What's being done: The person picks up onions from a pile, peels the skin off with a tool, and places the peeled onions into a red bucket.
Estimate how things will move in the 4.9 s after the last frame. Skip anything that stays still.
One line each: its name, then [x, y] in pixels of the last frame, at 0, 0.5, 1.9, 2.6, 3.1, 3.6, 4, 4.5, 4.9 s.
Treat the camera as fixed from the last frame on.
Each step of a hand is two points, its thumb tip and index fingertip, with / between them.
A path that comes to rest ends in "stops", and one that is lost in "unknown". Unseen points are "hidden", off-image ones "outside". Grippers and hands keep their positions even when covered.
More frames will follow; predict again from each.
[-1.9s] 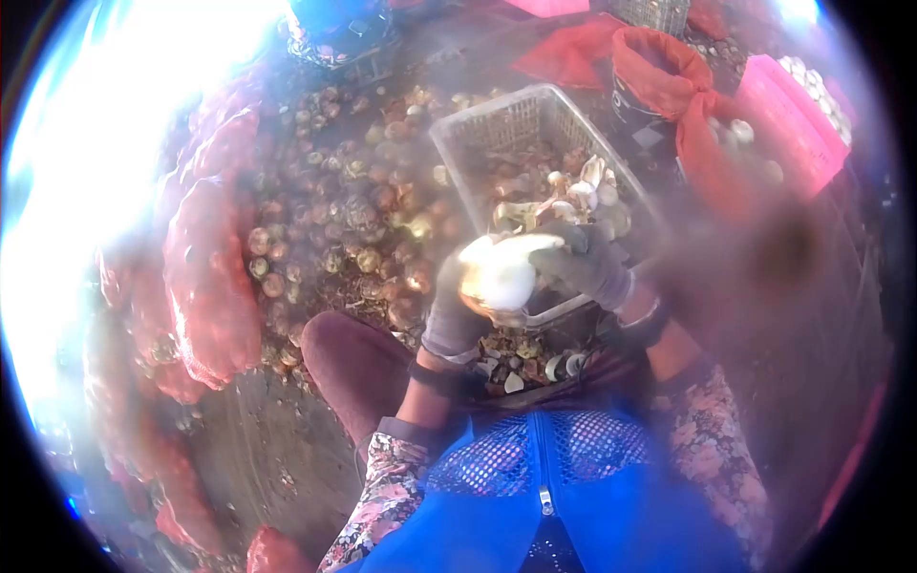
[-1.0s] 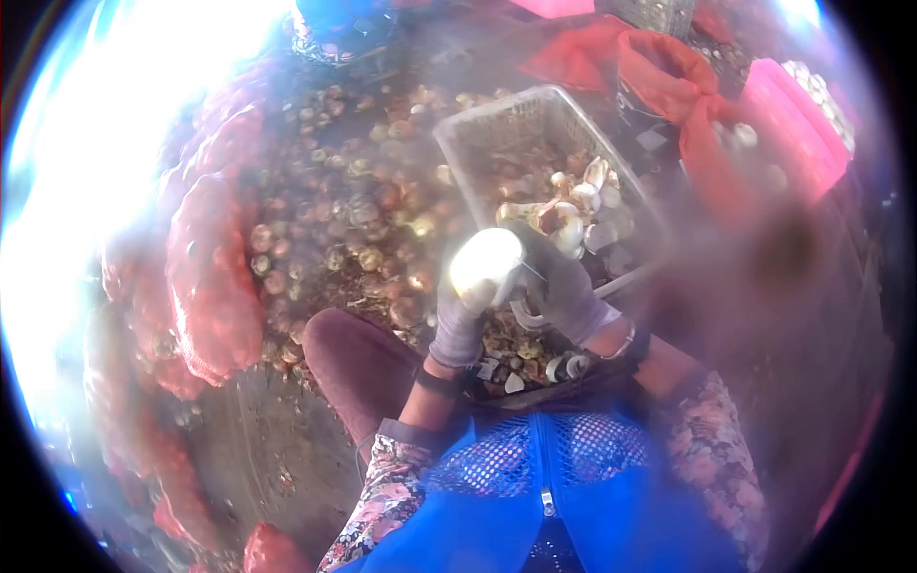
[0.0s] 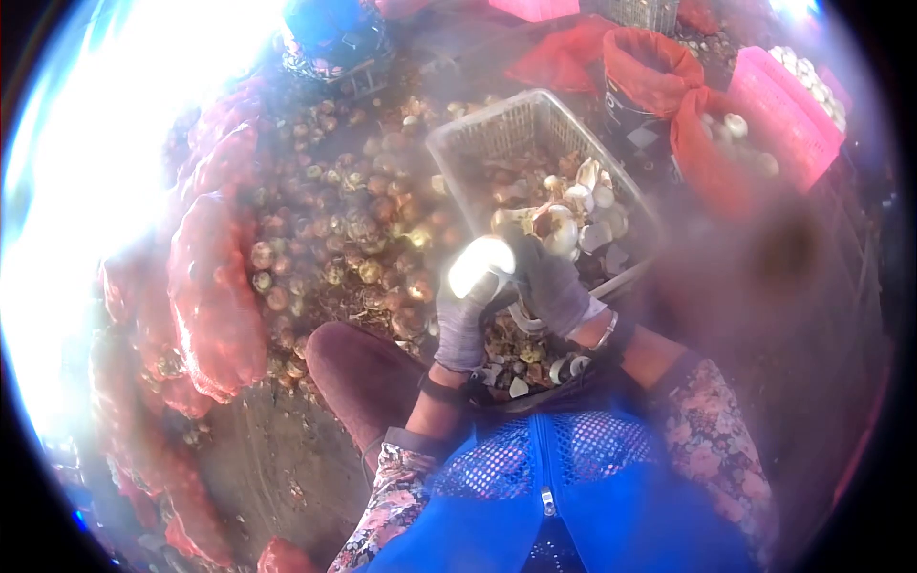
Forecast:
curved peeling knife: [516, 272] [529, 228] [535, 245] [532, 244] [526, 240] [558, 219] [573, 194] [515, 258] [524, 266]
left hand: [491, 276]/[484, 248] [496, 289]/[477, 248] [523, 301]/[474, 239] [508, 294]/[450, 231] [514, 291]/[458, 235] [475, 279]/[465, 229] [462, 269]/[489, 248] [462, 274]/[472, 242] [505, 287]/[467, 243]
right hand: [511, 264]/[502, 234] [513, 255]/[488, 227] [526, 275]/[505, 229] [525, 274]/[512, 249] [527, 296]/[513, 292] [531, 266]/[513, 252] [541, 254]/[535, 252] [508, 284]/[492, 248] [514, 282]/[494, 247]

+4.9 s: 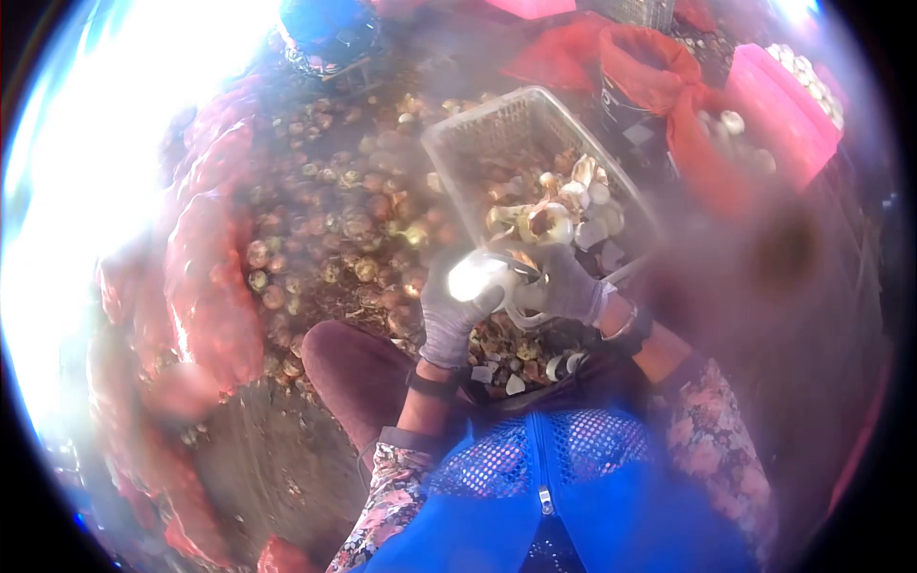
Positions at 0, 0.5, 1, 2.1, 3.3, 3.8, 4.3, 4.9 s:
curved peeling knife: [521, 266] [564, 221] [561, 214] [539, 245] hidden [605, 174] [576, 177] [544, 181]
large white onion: [477, 276] [467, 278] [470, 271] [460, 278] [571, 190] [722, 105] stops
left hand: [502, 288]/[464, 244] [443, 290]/[472, 246] [474, 274]/[478, 251] [437, 275]/[454, 247] [478, 282]/[487, 223] [421, 239]/[433, 211] [351, 226]/[354, 236] [428, 282]/[410, 282]
right hand: [511, 283]/[492, 248] [548, 254]/[536, 213] [542, 252]/[535, 233] [526, 282]/[510, 247] [651, 167]/[617, 180] [578, 186]/[567, 180] [546, 197]/[524, 196] [528, 195]/[509, 203]

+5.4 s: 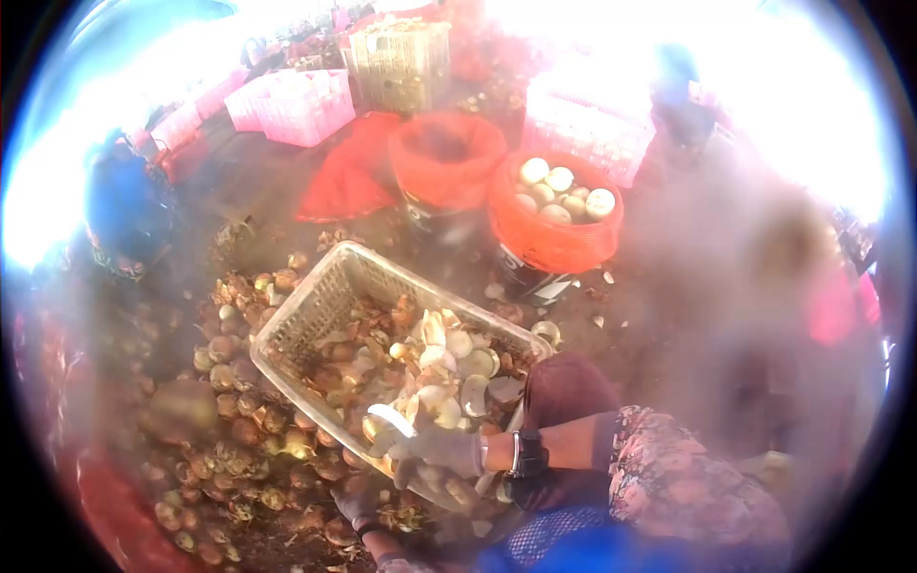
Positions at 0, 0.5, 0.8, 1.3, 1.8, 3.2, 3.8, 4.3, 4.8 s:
curved peeling knife: [397, 421] [419, 434] [435, 443] [438, 489] [429, 485] hidden hidden hidden hidden
yellow onion, greenish-white inside: hidden [381, 459] [414, 503] [394, 531] [412, 530] [407, 523] [435, 508] [423, 527] [400, 521]
left hand: [345, 475]/[341, 475] [386, 471]/[350, 440] [458, 512]/[378, 478] [405, 545]/[357, 500] [381, 540]/[389, 501] [351, 541]/[382, 496] [407, 516]/[416, 477] [398, 543]/[413, 498] [369, 547]/[385, 482]
right hand: [395, 452]/[382, 452] [402, 474]/[381, 438] [436, 485]/[417, 464] [439, 504]/[408, 491] [434, 491]/[408, 481] [447, 519]/[400, 504] [455, 486]/[446, 486] [444, 460]/[472, 473] [442, 508]/[433, 519]

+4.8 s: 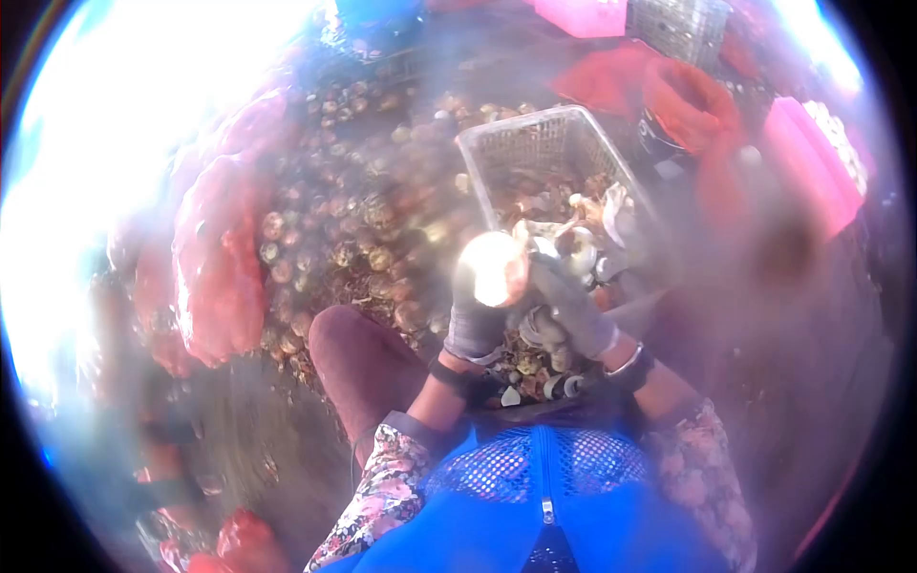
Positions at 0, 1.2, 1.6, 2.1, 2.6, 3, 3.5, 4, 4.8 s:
curved peeling knife: hidden hidden [579, 246] [599, 221] [537, 287] [546, 263] [570, 247] [607, 217] hidden
yellow onion, greenish-white inside: [494, 269] [520, 289] [512, 309] [519, 280] [505, 273] [517, 276] [519, 270] [520, 269] [501, 281]
left hand: [459, 259]/[508, 240] [482, 269]/[540, 264] [488, 319]/[521, 269] [542, 299]/[522, 262] [527, 282]/[497, 248] [540, 286]/[506, 248] [530, 285]/[503, 235] [541, 285]/[522, 245] [466, 270]/[520, 245]
right hand: [542, 266]/[521, 284] [533, 272]/[523, 234] [550, 298]/[529, 273] [569, 258]/[552, 240] [539, 280]/[528, 243] [538, 269]/[527, 245] [553, 272]/[543, 241] [587, 227]/[574, 242] [598, 228]/[587, 227]

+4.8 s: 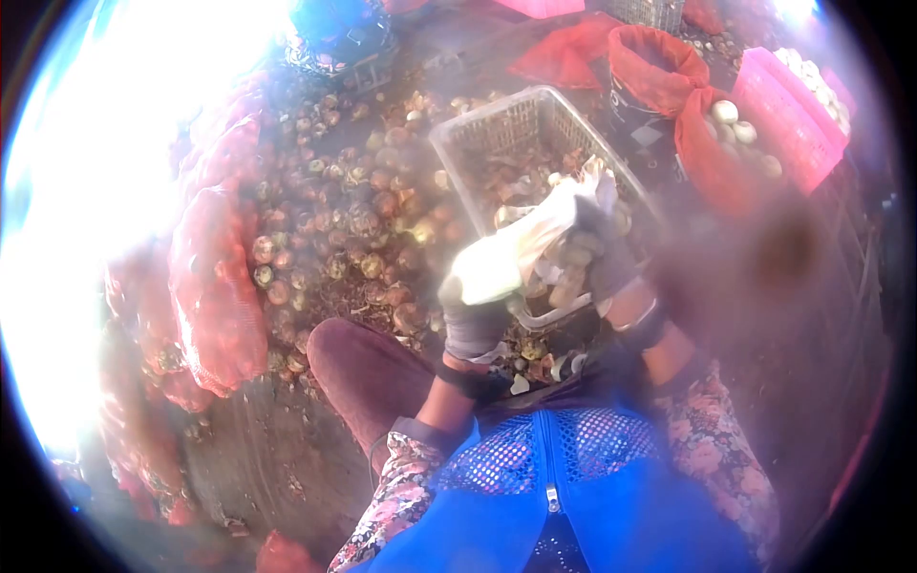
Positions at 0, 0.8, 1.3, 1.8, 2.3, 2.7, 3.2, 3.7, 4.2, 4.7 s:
curved peeling knife: hidden hidden hidden [454, 181] hidden hidden hidden hidden hidden [485, 242]
yellow onion, greenish-white inside: [484, 272] [509, 254] [753, 109] hidden hidden hidden hidden hidden hidden hidden
reddish-brown onion: hidden hidden hidden hidden hidden hidden [451, 317] [387, 253] [414, 251] [433, 246]
left hand: [448, 267]/[499, 234] [504, 260]/[498, 230] [507, 244]/[496, 209] [278, 236]/[295, 203] [277, 285]/[293, 255] [280, 277]/[297, 260] [298, 274]/[307, 256] [413, 257]/[355, 227] [415, 247]/[422, 228] [472, 253]/[421, 211]
right hand: [575, 206]/[563, 206] [514, 262]/[506, 230] [754, 112]/[728, 100] [433, 206]/[432, 208] [418, 313]/[413, 308] [399, 327]/[393, 319] [445, 306]/[462, 303] [392, 212]/[380, 222] [512, 181]/[503, 165] [492, 255]/[461, 222]

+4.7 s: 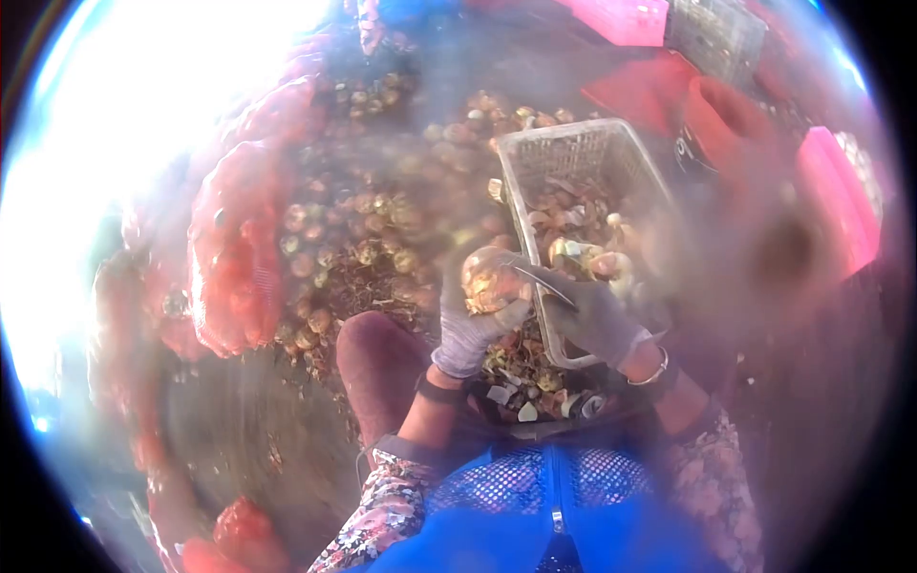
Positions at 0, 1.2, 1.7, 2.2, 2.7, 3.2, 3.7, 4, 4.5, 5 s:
curved peeling knife: [546, 286] [552, 303] [575, 289] [549, 332] [554, 319] [570, 281] [600, 255] [608, 250] [601, 241] [554, 298]
reddish-brown onion: [491, 281] [516, 301] [510, 321] [505, 319] [500, 313] [505, 337] [510, 336] [515, 300] [473, 296] [500, 300]
left hand: [533, 298]/[485, 239] [547, 312]/[518, 268] [465, 304]/[531, 298] [457, 304]/[512, 284] [468, 314]/[512, 277] [465, 323]/[525, 301] [457, 283]/[528, 284] [498, 298]/[529, 269] [422, 289]/[506, 261] [531, 309]/[488, 257]
right hand: [549, 302]/[526, 261] [549, 307]/[544, 292] [568, 281]/[555, 247] [544, 317]/[526, 272] [552, 307]/[529, 269] [549, 328]/[531, 299] [568, 295]/[560, 303] [577, 289]/[556, 296] [583, 260]/[557, 273] [541, 307]/[532, 271]

